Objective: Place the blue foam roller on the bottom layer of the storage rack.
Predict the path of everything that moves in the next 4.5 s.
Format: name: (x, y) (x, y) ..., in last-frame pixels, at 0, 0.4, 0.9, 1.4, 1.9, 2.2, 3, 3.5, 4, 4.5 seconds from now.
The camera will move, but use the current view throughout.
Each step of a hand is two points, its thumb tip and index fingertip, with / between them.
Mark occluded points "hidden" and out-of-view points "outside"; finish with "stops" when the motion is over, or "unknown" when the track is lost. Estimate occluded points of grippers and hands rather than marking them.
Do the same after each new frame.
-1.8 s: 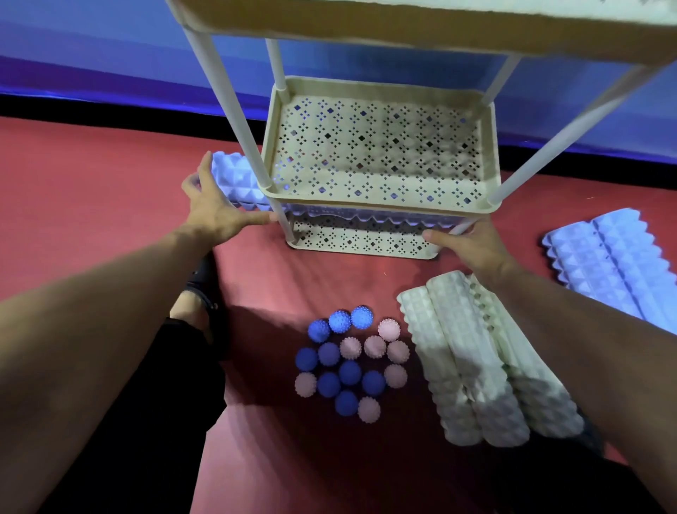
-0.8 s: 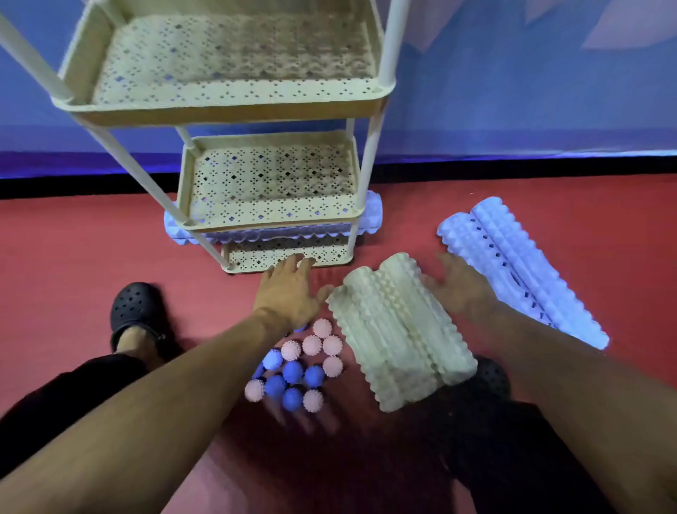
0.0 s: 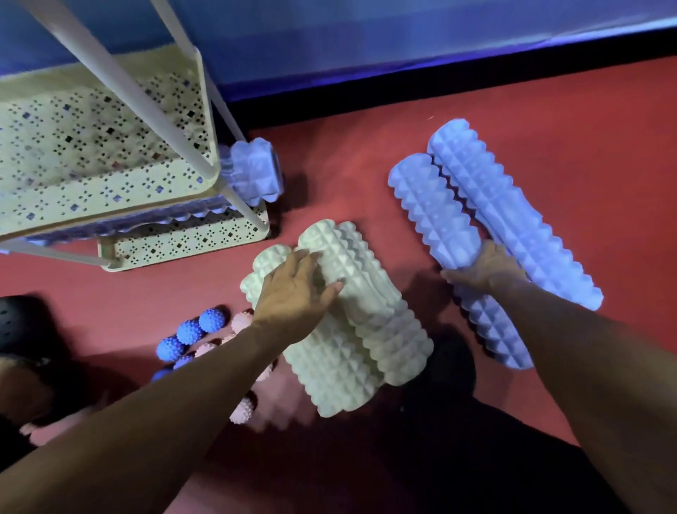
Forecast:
blue foam roller: (460, 258) (451, 228) (359, 240) outside hidden outside (51, 180) (10, 154) (45, 110) (66, 85)
left hand: (342, 280)/(320, 253) (308, 283)/(283, 248) outside/(58, 352) unknown
right hand: (442, 275)/(483, 248) (424, 248)/(475, 233) (192, 369)/(258, 341) unknown

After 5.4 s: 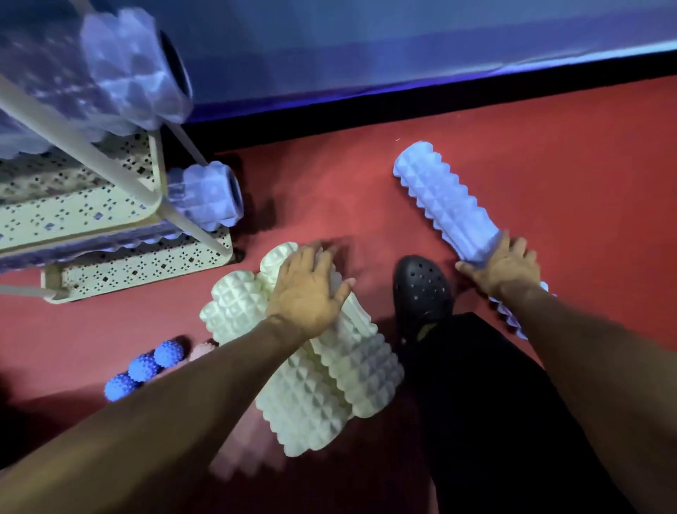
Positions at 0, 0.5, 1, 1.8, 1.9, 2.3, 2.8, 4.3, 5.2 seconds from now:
blue foam roller: (476, 235) (470, 243) (379, 320) hidden hidden hidden outside outside outside
left hand: (351, 276)/(331, 246) (347, 298)/(327, 261) (121, 401)/(76, 263) unknown
right hand: (456, 264)/(506, 238) (448, 274)/(489, 241) (355, 359)/(389, 249) unknown

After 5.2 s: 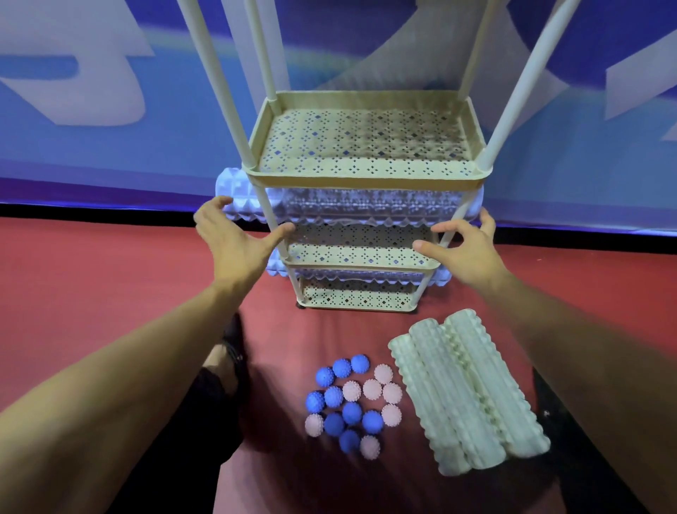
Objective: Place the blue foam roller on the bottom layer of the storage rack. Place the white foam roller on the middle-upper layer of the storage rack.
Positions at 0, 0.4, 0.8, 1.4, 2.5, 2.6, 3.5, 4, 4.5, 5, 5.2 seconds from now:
blue foam roller: (344, 208) (361, 207) (357, 211) stops
white foam roller: (457, 392) (457, 392) (457, 392) (457, 392) (383, 403) (380, 402) (302, 303) (239, 237) (281, 244) (311, 240) (326, 232)
white foam roller: (495, 382) (495, 382) (495, 382) (495, 382) (490, 376) (487, 378) (514, 322) (498, 128) (371, 97) (365, 95) (365, 95)
left hand: (292, 225)/(235, 203) (292, 226)/(232, 201) (307, 280)/(266, 252) (379, 384)/(359, 367) (414, 374)/(406, 385) (414, 378)/(406, 386) (342, 377)/(309, 308) (246, 316)/(224, 216) (282, 265)/(275, 204) (317, 259)/(319, 178) (332, 258)/(343, 163)
right hand: (413, 245)/(429, 232) (425, 250)/(439, 238) (430, 293)/(442, 279) (437, 397)/(468, 379) (471, 376)/(503, 361) (470, 382)/(503, 366) (515, 366)/(525, 332) (464, 152)/(536, 103) (348, 124)/(376, 95) (344, 107)/(358, 113) (336, 182)/(347, 187)

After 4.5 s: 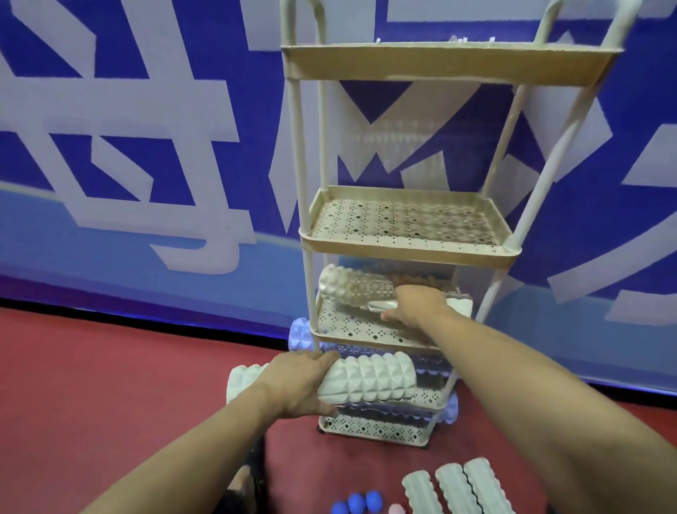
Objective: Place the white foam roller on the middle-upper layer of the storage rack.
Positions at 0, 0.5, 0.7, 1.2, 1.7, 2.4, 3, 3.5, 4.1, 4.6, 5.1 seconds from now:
white foam roller: (323, 380) (348, 380) (362, 382) (426, 389) (409, 332) (392, 321) stops
white foam roller: (423, 496) (423, 496) (423, 496) (423, 496) (423, 496) (423, 496) (423, 496) outside outside outside outside
white foam roller: (458, 491) (458, 491) (458, 491) (458, 491) (458, 491) (458, 491) (458, 491) (458, 491) (458, 491) outside outside
left hand: (338, 409)/(333, 363) (361, 408)/(363, 350) (373, 411)/(380, 349) (358, 411)/(354, 344) (332, 376)/(322, 335) (329, 386)/(321, 357) outside/(383, 494) outside outside outside (409, 513)/outside
right hand: (380, 314)/(397, 294) (380, 309)/(387, 308) (381, 373)/(383, 364) (421, 422)/(419, 372) (402, 356)/(416, 314) (395, 335)/(396, 309) outside/(450, 510) outside outside outside outside

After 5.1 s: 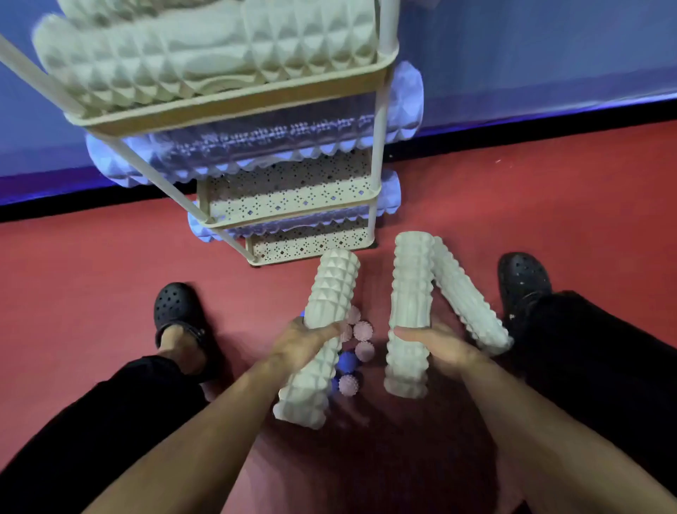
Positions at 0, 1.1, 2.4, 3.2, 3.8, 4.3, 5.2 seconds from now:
white foam roller: (319, 337) outside (29, 183) hidden hidden outside outside
white foam roller: (410, 313) outside outside stops
left hand: (347, 321)/(333, 329) (55, 364)/(6, 294) (123, 237)/(94, 113) unknown
right hand: (395, 337)/(395, 332) (190, 63)/outside (53, 166)/(105, 73) unknown

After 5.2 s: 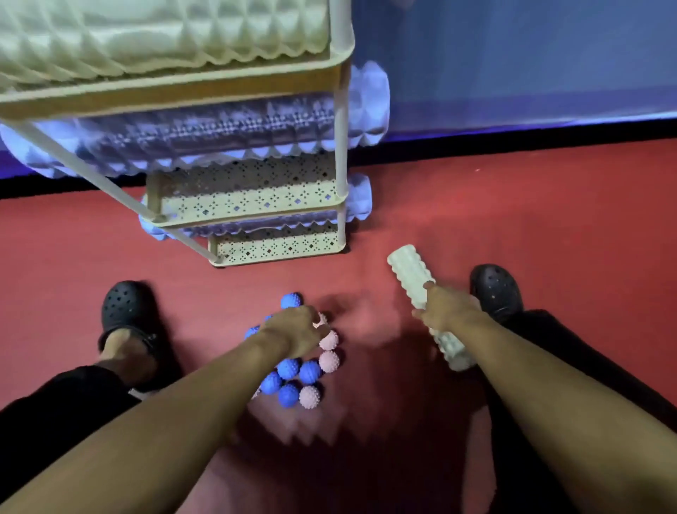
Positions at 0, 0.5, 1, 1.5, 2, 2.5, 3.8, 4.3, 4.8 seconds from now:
white foam roller: (432, 307) (427, 299) (425, 303) (445, 345) hidden hidden hidden hidden hidden
left hand: (328, 328)/(317, 326) (335, 315)/(328, 313) (334, 299)/(322, 295) (290, 284)/(270, 265) unknown
right hand: (413, 310)/(427, 295) (410, 308)/(435, 296) (400, 291)/(432, 290) (381, 279)/(437, 260) unknown

